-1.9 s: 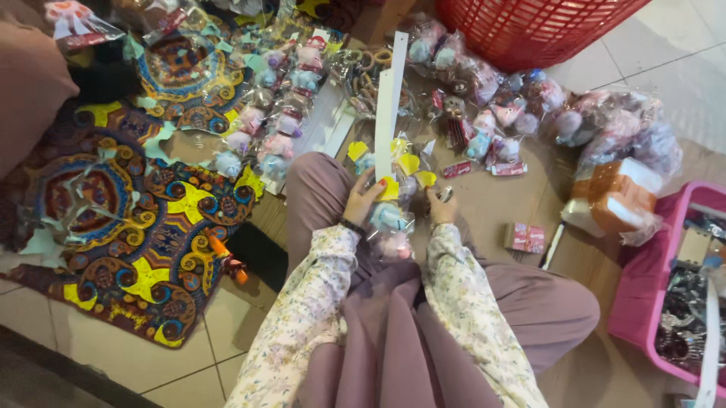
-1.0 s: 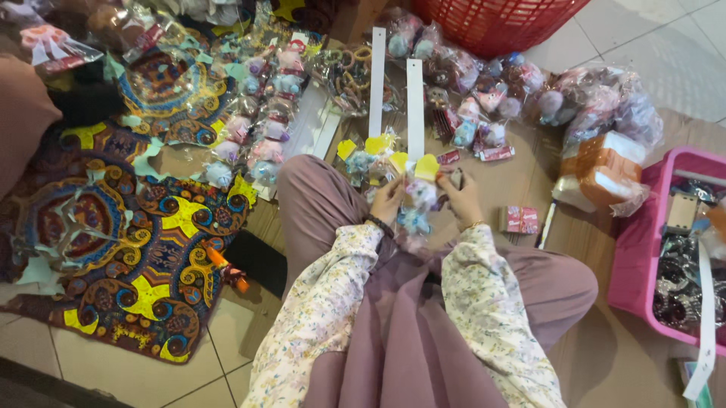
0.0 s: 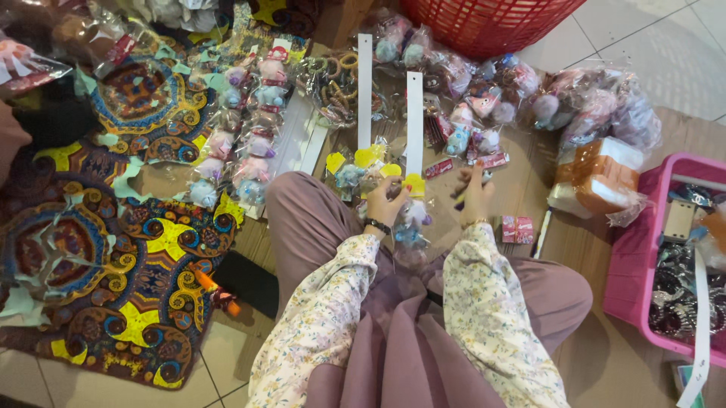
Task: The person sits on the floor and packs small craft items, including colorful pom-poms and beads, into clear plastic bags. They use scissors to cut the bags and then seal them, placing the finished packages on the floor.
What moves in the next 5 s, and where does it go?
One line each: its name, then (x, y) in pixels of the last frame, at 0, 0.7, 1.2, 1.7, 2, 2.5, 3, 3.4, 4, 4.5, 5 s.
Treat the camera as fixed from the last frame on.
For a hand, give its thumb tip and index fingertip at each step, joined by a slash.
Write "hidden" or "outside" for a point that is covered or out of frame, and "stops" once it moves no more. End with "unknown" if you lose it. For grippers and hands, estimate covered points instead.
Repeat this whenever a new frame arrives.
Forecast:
white hanging strip with bagged pom-poms: (414, 172) (431, 183) (434, 202) (391, 172) (393, 175) (398, 177) (396, 178) (396, 179) (404, 174) (454, 182) (458, 180)
small metal stapler: (476, 181) (448, 168) (452, 200) (444, 256) (452, 262) (473, 234) (468, 170) (464, 161) (455, 189) (469, 210) (469, 226)
left hand: (410, 187)/(403, 179) (422, 205)/(418, 197) (425, 225)/(422, 216) (391, 184)/(385, 176) (395, 182)/(386, 174) (396, 187)/(389, 179) (395, 193)/(391, 183) (390, 191)/(391, 184) (401, 190)/(401, 183) (389, 173)/(393, 167) (397, 173)/(394, 158)
right hand: (481, 159)/(465, 174) (460, 150)/(446, 163) (477, 171)/(462, 183) (443, 228)/(435, 227) (448, 236)/(441, 225) (464, 231)/(468, 239) (461, 169)/(465, 156) (456, 175)/(455, 155) (441, 181)/(437, 174) (454, 200)/(460, 195) (469, 204)/(469, 201)

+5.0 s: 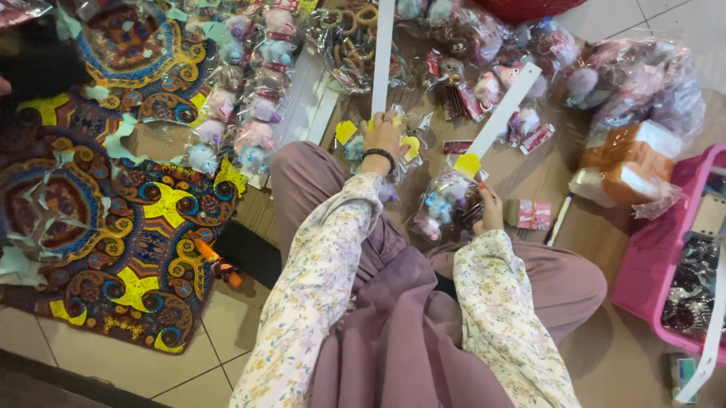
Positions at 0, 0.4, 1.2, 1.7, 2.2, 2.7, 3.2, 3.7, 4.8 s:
white hanging strip with bagged pom-poms: (472, 158) (463, 156) (442, 146) (440, 145) (442, 141) (444, 143) (439, 151) (435, 158) (431, 151)
small metal stapler: (479, 207) (472, 203) (475, 193) (482, 120) (471, 110) (471, 107) (499, 129) (458, 183) (455, 178)
bagged brown pom-pom with yellow tag: (404, 161) (422, 173) (435, 161) (437, 158) (438, 156) (437, 159) (434, 161) (431, 170) (428, 164)
left hand: (407, 146)/(405, 129) (420, 155)/(424, 145) (435, 142)/(433, 128) (437, 140)/(433, 127) (438, 141)/(434, 129) (442, 145)/(439, 132) (437, 145)/(434, 135) (420, 152)/(425, 141) (350, 131)/(349, 117)
right hand: (482, 185)/(482, 180) (471, 186)/(473, 180) (454, 186)/(459, 174) (513, 88)/(484, 114) (495, 87)/(492, 94) (491, 86)/(488, 92) (476, 124)/(484, 117) (445, 167)/(455, 152) (446, 165)/(445, 160)

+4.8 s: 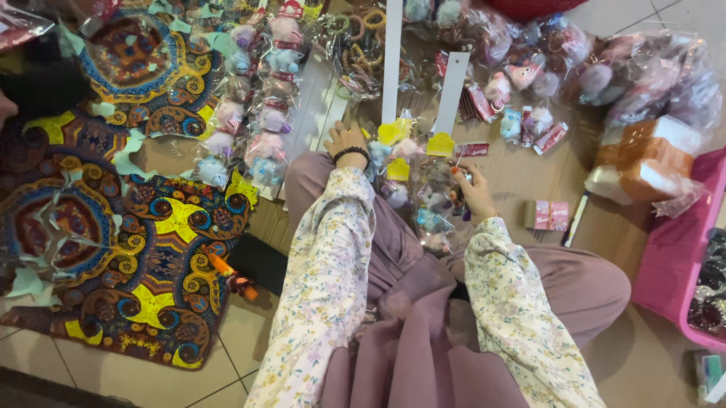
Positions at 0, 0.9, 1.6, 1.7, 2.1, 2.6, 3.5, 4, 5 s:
white hanging strip with bagged pom-poms: (439, 156) (434, 159) (427, 163) (427, 162) (426, 161) (427, 158) (428, 159) (427, 165) (425, 181)
small metal stapler: (464, 184) (461, 185) (455, 178) (455, 177) (465, 176) (477, 105) (441, 93) (436, 97) (457, 146)
bagged brown pom-pom with yellow tag: (437, 170) (431, 183) (428, 177) (427, 177) (426, 175) (426, 172) (427, 171) (426, 177) (424, 188)
bagged blue pom-pom with yellow tag: (375, 152) (431, 150) (427, 143) (426, 143) (425, 142) (425, 143) (428, 146) (428, 154) (422, 164)
left hand: (356, 138)/(354, 125) (422, 134)/(421, 120) (418, 124)/(412, 113) (417, 124)/(411, 114) (414, 122)/(409, 111) (423, 127)/(414, 114) (420, 125)/(414, 113) (429, 132)/(418, 123) (412, 141)/(406, 133)
right hand: (454, 170)/(454, 165) (452, 173)/(451, 169) (444, 169)/(446, 158) (444, 170)/(445, 162) (450, 162)/(453, 163) (510, 74)/(481, 94) (422, 86)/(436, 102) (408, 91)/(422, 102) (447, 140)/(450, 155)

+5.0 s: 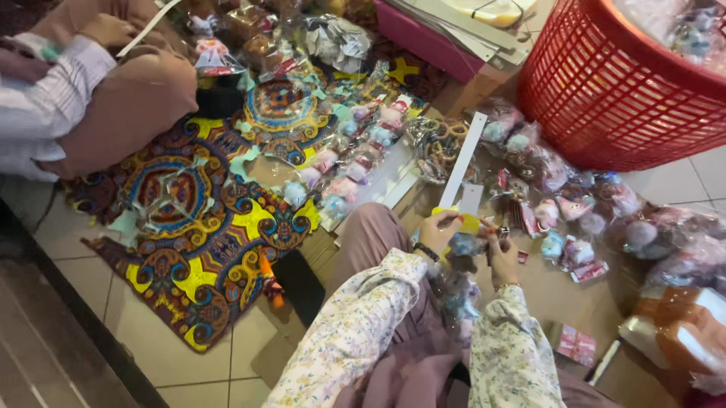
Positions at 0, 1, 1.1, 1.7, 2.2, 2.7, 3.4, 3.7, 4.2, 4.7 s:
white hanging strip with bagged pom-poms: (463, 258) (468, 258) (468, 256) (470, 254) (477, 255) (488, 252) (477, 252) (466, 254) (459, 257) (448, 258)
small metal stapler: (500, 238) (502, 236) (501, 235) (510, 237) (518, 242) (529, 252) (517, 238) (498, 236) (481, 246) (467, 257)
bagged brown pom-pom with yellow tag: (461, 264) (465, 264) (465, 262) (467, 262) (472, 263) (483, 258) (475, 257) (468, 256) hidden hidden
bagged blue pom-pom with yellow tag: (465, 241) (469, 241) (468, 240) (474, 239) (483, 243) (497, 238) (484, 236) (469, 244) hidden hidden
bagged pink pom-pom with yellow tag: hidden hidden hidden (449, 222) (449, 222) (448, 217) (462, 209) (464, 219) (454, 222) (446, 229)
left hand: (462, 220)/(459, 212) (465, 229)/(463, 212) (462, 225)/(465, 214) (434, 196)/(437, 188) (436, 218)/(428, 211) (441, 209)/(439, 199) (449, 195)/(448, 184) (454, 203)/(452, 194) (447, 202)/(443, 196) (439, 210)/(435, 200)
right hand: (493, 230)/(493, 244) (487, 230)/(492, 240) (485, 229)/(489, 240) (495, 225)/(495, 228) (506, 229)/(506, 236) (518, 236)/(521, 237) (501, 232)/(503, 227) (484, 231)/(485, 227) (467, 244)/(472, 233) (450, 253)/(462, 240)

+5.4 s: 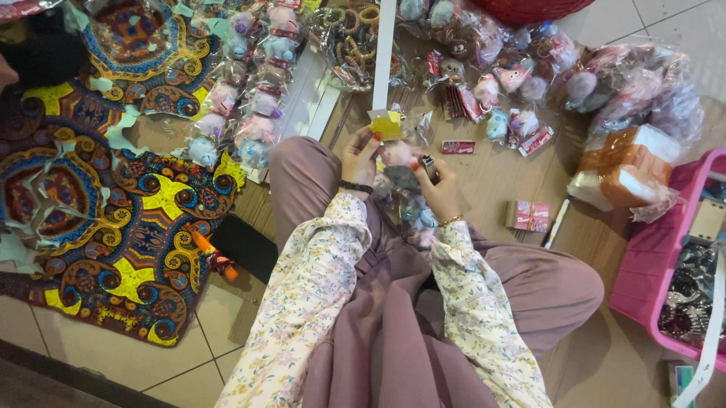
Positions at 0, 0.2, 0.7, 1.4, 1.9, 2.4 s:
white hanging strip with bagged pom-poms: (404, 181) (405, 183) (414, 188) (444, 195) (450, 205) (456, 207)
small metal stapler: (429, 169) (431, 168) (484, 153) (472, 126) (484, 132) (486, 140)
bagged pink pom-pom with yellow tag: (395, 150) (396, 152) (404, 152) (451, 167) (458, 181) (461, 190)
left hand: (380, 135)/(372, 126) (382, 137)/(376, 126) (392, 135)/(385, 126) (449, 157)/(445, 141) (456, 170)/(456, 152) (457, 179)/(460, 162)
right hand: (414, 169)/(419, 169) (417, 171)/(421, 167) (490, 134)/(469, 141) (505, 93)/(489, 94) (528, 106)/(503, 115) (520, 108)/(500, 126)

